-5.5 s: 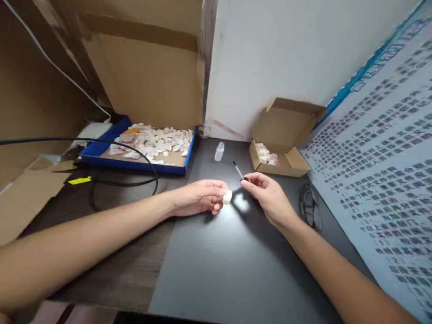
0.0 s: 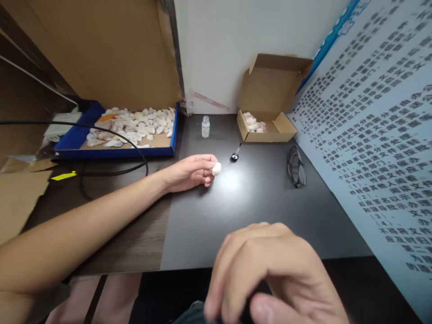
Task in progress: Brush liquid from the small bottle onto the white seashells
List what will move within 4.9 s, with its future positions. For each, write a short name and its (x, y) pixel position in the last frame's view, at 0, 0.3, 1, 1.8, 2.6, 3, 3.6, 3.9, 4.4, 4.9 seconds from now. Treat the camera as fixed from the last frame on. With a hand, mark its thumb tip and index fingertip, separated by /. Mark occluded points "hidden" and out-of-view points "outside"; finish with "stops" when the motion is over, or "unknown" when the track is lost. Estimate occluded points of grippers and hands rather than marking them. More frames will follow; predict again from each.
black-capped applicator brush: (236, 155) (236, 155) (234, 157) (227, 162) (229, 159) (227, 162) (232, 160) (230, 160) stops
white seashell: (217, 168) (214, 164) (209, 157) (209, 153) (210, 155) (209, 156) (211, 156) (210, 157) (208, 156) (211, 159)
left hand: (218, 166)/(215, 170) (215, 160)/(213, 164) (209, 154)/(207, 159) (211, 153)/(210, 156) (210, 157)/(210, 156) (208, 158)/(209, 159) (211, 160)/(210, 157) (210, 158)/(210, 157) (210, 157)/(209, 156) (211, 161)/(211, 159)

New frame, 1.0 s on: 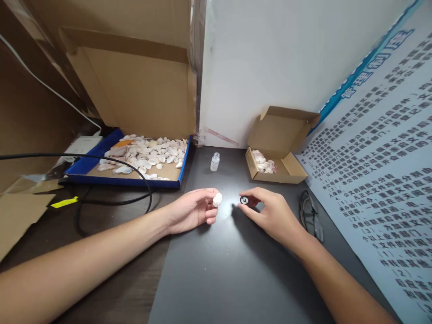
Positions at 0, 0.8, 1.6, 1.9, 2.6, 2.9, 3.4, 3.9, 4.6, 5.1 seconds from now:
black-capped applicator brush: (244, 200) (236, 207) (239, 204) (237, 208) (242, 206) (240, 205) (236, 208) (238, 208) stops
left hand: (219, 195)/(215, 201) (220, 195)/(219, 198) (219, 198)/(219, 199) (216, 200)/(217, 202) (219, 202)/(219, 199) (219, 201)/(219, 199) (219, 199)/(218, 198) (220, 205)/(220, 202) stops
right hand: (241, 204)/(239, 200) (235, 209)/(243, 219) (236, 205)/(253, 218) (233, 208)/(251, 221) (238, 205)/(257, 219) (236, 206)/(255, 220) (232, 211)/(251, 223) (234, 210)/(257, 222) stops

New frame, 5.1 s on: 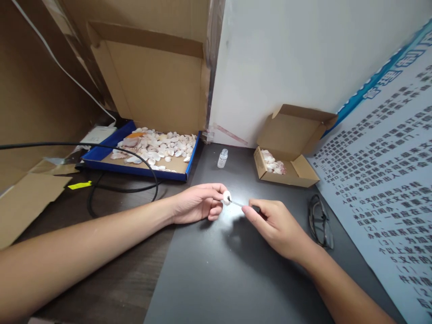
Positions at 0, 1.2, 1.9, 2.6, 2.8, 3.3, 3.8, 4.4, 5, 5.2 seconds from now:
black-capped applicator brush: (245, 206) (251, 202) (242, 214) (244, 210) (249, 205) (245, 206) (247, 201) (250, 202) (247, 207) (251, 205)

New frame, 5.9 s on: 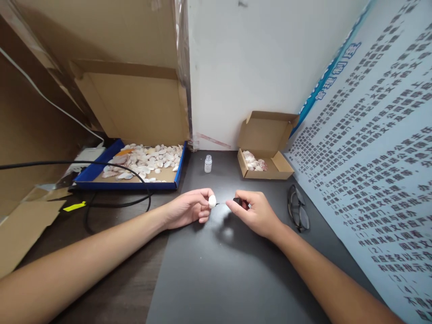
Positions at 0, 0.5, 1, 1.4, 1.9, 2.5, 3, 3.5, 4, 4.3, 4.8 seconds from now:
left hand: (210, 206)/(211, 201) (210, 206)/(210, 202) (211, 204)/(211, 200) (211, 200)/(214, 196) (247, 160)/(252, 162) (248, 159)/(251, 160) (253, 162)/(255, 162) (187, 163)/(189, 161) (147, 167)/(152, 166) (149, 168)/(153, 167) (151, 164)/(153, 167)
right hand: (225, 203)/(245, 210) (226, 202)/(245, 211) (227, 202)/(247, 211) (229, 198)/(248, 207) (228, 198)/(245, 208) (227, 199)/(244, 209) (227, 198)/(243, 209) (234, 191)/(242, 206) (227, 197)/(235, 208) stops

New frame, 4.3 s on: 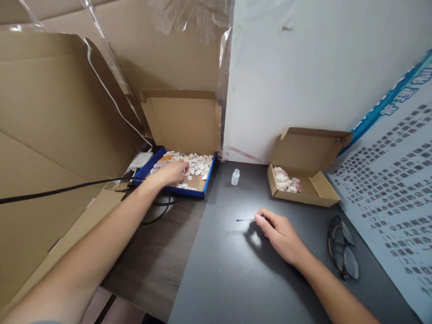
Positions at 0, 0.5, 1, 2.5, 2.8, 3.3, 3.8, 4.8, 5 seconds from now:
black-capped applicator brush: (253, 220) (253, 217) (264, 211) (260, 211) (259, 215) stops
white seashell: hidden hidden (233, 196) (239, 209) (240, 211) (239, 211) (239, 212) stops
left hand: (183, 174)/(186, 173) (185, 171)/(186, 174) (228, 194)/(232, 198) (245, 206)/(238, 209) (246, 209)/(239, 212) (247, 213)/(237, 216) (246, 215)/(237, 217) stops
right hand: (254, 215)/(261, 229) (255, 214)/(261, 227) (271, 203)/(274, 225) (263, 214)/(263, 211) (259, 217)/(263, 218) (260, 216)/(264, 220) stops

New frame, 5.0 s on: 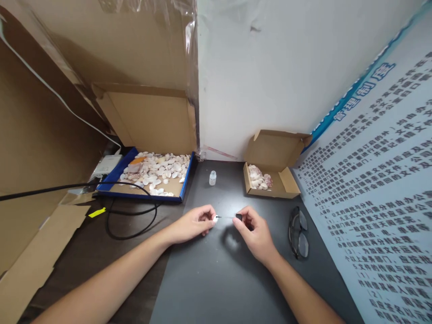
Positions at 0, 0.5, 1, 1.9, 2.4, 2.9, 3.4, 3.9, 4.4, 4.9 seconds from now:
right hand: (232, 219)/(237, 223) (231, 219)/(237, 223) (231, 220)/(238, 225) (232, 222)/(241, 226) (230, 223)/(235, 221) (229, 225)/(230, 219) (229, 223)/(227, 216) stops

